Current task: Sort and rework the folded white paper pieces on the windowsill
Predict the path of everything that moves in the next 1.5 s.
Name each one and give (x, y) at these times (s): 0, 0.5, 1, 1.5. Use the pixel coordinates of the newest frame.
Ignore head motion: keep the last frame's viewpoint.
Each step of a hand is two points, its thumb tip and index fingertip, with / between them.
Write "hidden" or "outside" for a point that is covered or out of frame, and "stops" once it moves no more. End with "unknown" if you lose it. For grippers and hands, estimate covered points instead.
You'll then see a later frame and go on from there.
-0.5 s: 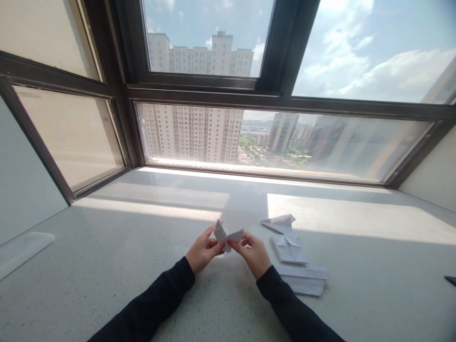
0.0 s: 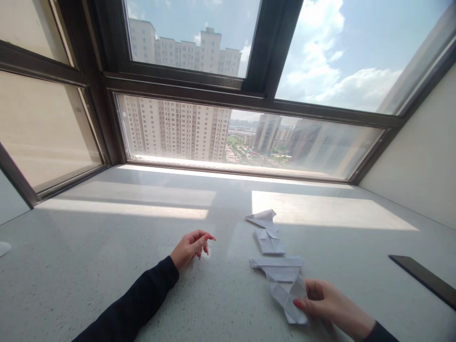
right hand: (296, 302)/(297, 305) (293, 297)/(296, 282) (280, 268)/(279, 258) (154, 317)/(174, 301)

